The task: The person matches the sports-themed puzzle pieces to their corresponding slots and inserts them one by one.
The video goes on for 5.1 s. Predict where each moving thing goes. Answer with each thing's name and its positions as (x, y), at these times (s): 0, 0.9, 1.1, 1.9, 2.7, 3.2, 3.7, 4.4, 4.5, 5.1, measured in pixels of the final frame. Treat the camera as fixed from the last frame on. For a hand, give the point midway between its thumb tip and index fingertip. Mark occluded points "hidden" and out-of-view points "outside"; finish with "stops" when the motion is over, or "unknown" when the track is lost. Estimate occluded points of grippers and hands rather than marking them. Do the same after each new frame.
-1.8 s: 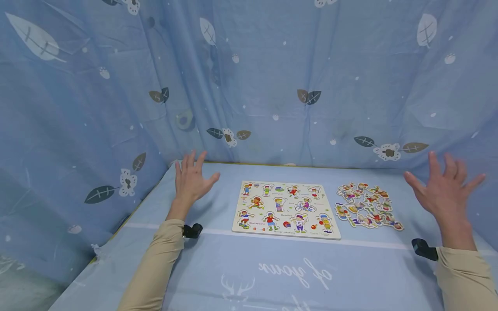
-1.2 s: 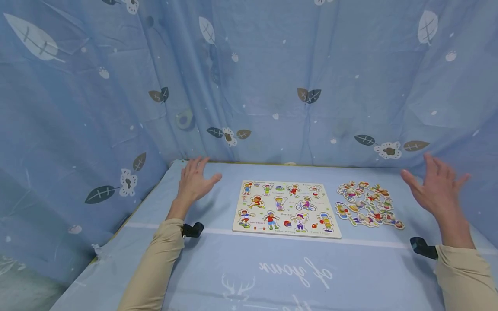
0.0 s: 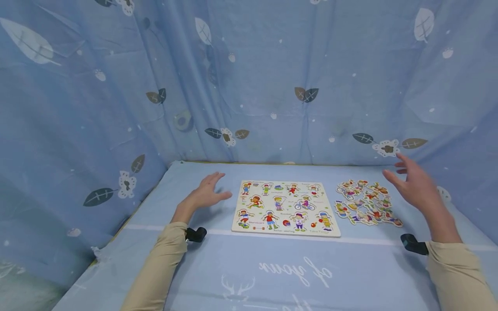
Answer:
left hand: (225, 184) (230, 192) (233, 194) (237, 203) (238, 204) unknown
right hand: (390, 162) (371, 166) (364, 171) (342, 187) (336, 206) stops

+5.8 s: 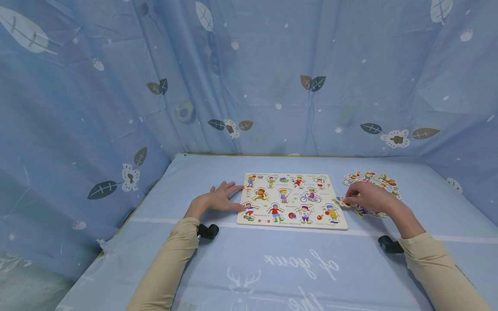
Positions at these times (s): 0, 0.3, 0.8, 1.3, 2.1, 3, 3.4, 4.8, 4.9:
basketball boy puzzle piece with blue cap: (345, 203) (343, 203) (340, 205) (337, 207) (335, 210) stops
right hand: (342, 203) (342, 203) (338, 204) (333, 205) (331, 207) (330, 209) stops

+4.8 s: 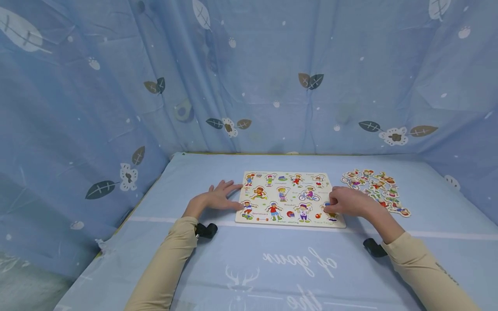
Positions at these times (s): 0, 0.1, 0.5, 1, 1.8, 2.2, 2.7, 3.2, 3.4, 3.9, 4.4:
right hand: (328, 211) (328, 211) (327, 211) (331, 208) (341, 200) (346, 201) (351, 203) (359, 204) (361, 204) (365, 208) (364, 209)

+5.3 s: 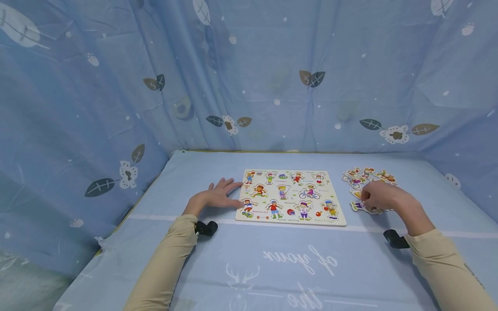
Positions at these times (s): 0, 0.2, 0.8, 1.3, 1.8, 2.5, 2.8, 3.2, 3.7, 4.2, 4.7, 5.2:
child puzzle piece with purple shorts: (364, 206) (362, 205) (357, 204) (355, 202) (353, 198) (351, 199) (351, 198) (348, 200) (348, 202) (345, 204) (343, 203) (333, 200)
right hand: (363, 207) (361, 207) (356, 206) (353, 204) (351, 200) (349, 199) (347, 199) (344, 199) (344, 201) (342, 202) (339, 203) (329, 201)

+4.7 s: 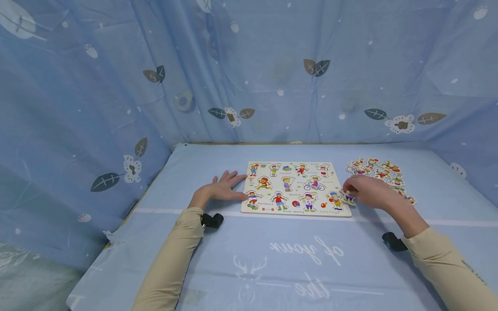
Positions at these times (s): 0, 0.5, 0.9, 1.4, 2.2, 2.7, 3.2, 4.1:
child puzzle piece with purple shorts: (348, 195) (338, 192) (332, 194) (325, 195) (315, 198) (310, 201) stops
right hand: (344, 195) (334, 194) (327, 193) (320, 197) (310, 200) (304, 202) stops

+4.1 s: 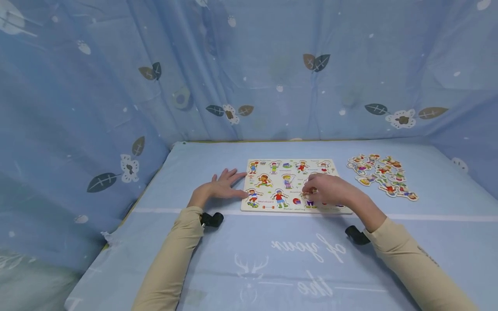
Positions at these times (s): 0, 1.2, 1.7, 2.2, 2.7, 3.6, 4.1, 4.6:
right hand: (304, 198) (332, 169) (343, 163) (350, 160) (354, 164) (359, 171) (364, 174) (367, 179)

